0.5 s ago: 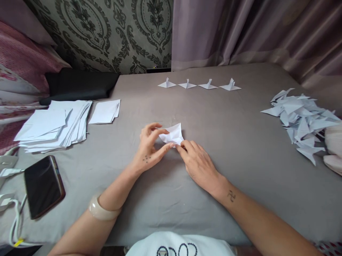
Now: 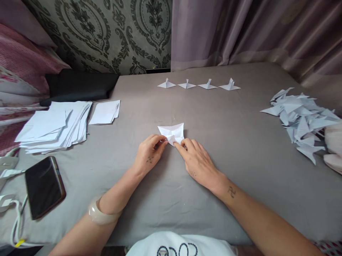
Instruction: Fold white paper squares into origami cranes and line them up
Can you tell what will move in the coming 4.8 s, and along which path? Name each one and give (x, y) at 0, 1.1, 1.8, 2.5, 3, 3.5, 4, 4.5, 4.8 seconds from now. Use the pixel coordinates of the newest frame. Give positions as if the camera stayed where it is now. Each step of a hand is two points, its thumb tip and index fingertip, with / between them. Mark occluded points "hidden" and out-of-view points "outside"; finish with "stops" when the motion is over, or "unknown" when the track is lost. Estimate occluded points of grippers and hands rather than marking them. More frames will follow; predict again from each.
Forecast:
white folded origami paper: (173, 134) (173, 135) (177, 135) (179, 137) (180, 138) (181, 135) (175, 137) (164, 143) (164, 143)
left hand: (166, 142)/(167, 139) (165, 141)/(166, 140) (171, 146)/(175, 144) (173, 153)/(178, 148) (178, 156)/(182, 148) (171, 143)/(178, 134) (168, 136)/(169, 136) (157, 136)/(159, 135) (157, 137)/(160, 135)
right hand: (189, 153)/(175, 142) (187, 152)/(177, 147) (188, 153)/(177, 150) (196, 156)/(189, 160) (202, 154)/(196, 157) (191, 135)/(189, 135) (190, 136)/(187, 130) (176, 149)/(184, 139) (171, 152)/(178, 144)

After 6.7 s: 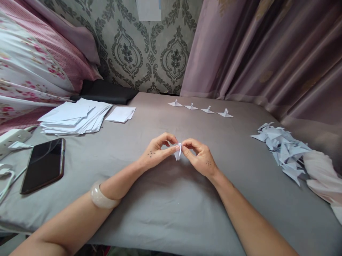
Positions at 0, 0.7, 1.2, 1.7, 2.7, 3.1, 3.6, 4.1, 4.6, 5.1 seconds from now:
white folded origami paper: (178, 151) (178, 149) (177, 149) (180, 150) (180, 144) (181, 142) (180, 141) (180, 143) (173, 154) (171, 152)
left hand: (180, 148)/(179, 145) (176, 142)/(174, 143) (179, 142)/(176, 143) (180, 145)/(179, 144) (181, 148)/(177, 144) (181, 147)/(179, 147) (180, 143)/(178, 143) (180, 144)/(178, 146) (180, 147)/(178, 145) (177, 144)/(172, 138)
right hand: (182, 148)/(181, 150) (181, 147)/(183, 146) (180, 149)/(178, 148) (179, 145)/(183, 145) (182, 146)/(186, 136) (183, 145)/(189, 141) (183, 146)/(181, 146) (182, 147)/(181, 148) (179, 148)/(179, 149) (173, 148)/(178, 144)

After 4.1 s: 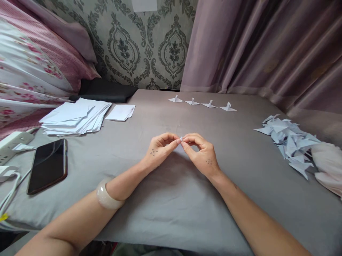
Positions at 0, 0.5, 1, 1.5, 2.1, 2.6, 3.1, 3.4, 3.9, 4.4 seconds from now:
white folded origami paper: (181, 139) (175, 151) (173, 149) (175, 146) (173, 145) (176, 134) (178, 138) stops
left hand: (182, 141)/(180, 142) (182, 144)/(179, 141) (178, 141)/(173, 135) (178, 138)/(177, 142) (172, 131)/(174, 142) (175, 135)/(173, 136) (168, 136)/(177, 137) (170, 137)/(179, 132) (173, 137)/(178, 135) (172, 135)/(177, 136)
right hand: (183, 143)/(183, 145) (180, 144)/(181, 146) (175, 145)/(179, 140) (174, 148)/(176, 148) (173, 146)/(176, 148) (177, 136)/(178, 136) (189, 139)/(179, 138) (187, 140)/(181, 136) (184, 139)/(180, 136) (186, 136)/(182, 137)

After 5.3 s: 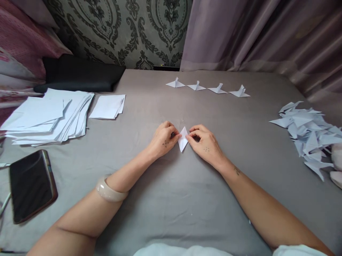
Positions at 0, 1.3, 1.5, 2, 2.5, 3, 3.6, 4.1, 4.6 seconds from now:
white folded origami paper: (183, 139) (182, 139) (183, 139) (184, 138) (191, 137) (188, 134) (183, 139) stops
left hand: (180, 136)/(179, 138) (172, 135)/(174, 138) (181, 139)/(177, 137) (183, 136)/(179, 139) (189, 136)/(185, 126) (183, 133)/(185, 134) (177, 143)/(180, 140) (178, 135)/(178, 138) (178, 135)/(176, 138)
right hand: (188, 136)/(188, 140) (194, 141)/(186, 143) (197, 141)/(186, 142) (199, 139)/(190, 140) (191, 135)/(191, 134) (192, 134)/(193, 130) (192, 145)/(185, 140) (188, 135)/(187, 138) (188, 136)/(189, 139)

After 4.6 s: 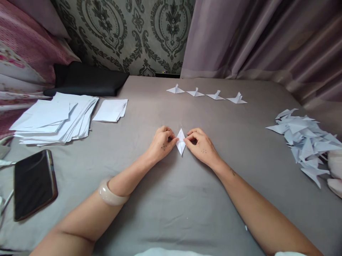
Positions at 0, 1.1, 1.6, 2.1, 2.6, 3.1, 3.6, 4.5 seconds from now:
white folded origami paper: (181, 142) (180, 142) (180, 142) (182, 140) (185, 137) (187, 144) (188, 152) (188, 153)
left hand: (176, 139)/(175, 141) (168, 145)/(179, 144) (169, 140)/(176, 141) unknown
right hand: (186, 139)/(187, 143) (197, 147)/(182, 141) (196, 145)/(184, 143) (199, 145)/(190, 140) (196, 148)/(198, 143) (194, 150)/(191, 148) (195, 154)/(189, 152) (188, 157)/(185, 152)

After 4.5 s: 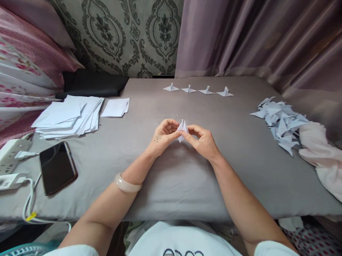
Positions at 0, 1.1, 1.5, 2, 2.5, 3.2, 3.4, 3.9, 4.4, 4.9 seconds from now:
left hand: (183, 132)/(179, 127) (186, 132)/(183, 133) (186, 134)/(184, 135) (187, 134)/(185, 135) (181, 126)/(177, 132) (179, 131)/(176, 135) (177, 133)/(174, 137) (174, 140)/(179, 137) (176, 134)/(176, 137) (177, 132)/(174, 136)
right hand: (183, 133)/(181, 131) (184, 131)/(184, 127) (186, 130)/(186, 129) (186, 130)/(187, 133) (181, 129)/(181, 130) (179, 132)/(180, 132) (179, 135)/(180, 130) (186, 140)/(180, 137) (184, 132)/(181, 136) (183, 133)/(183, 136)

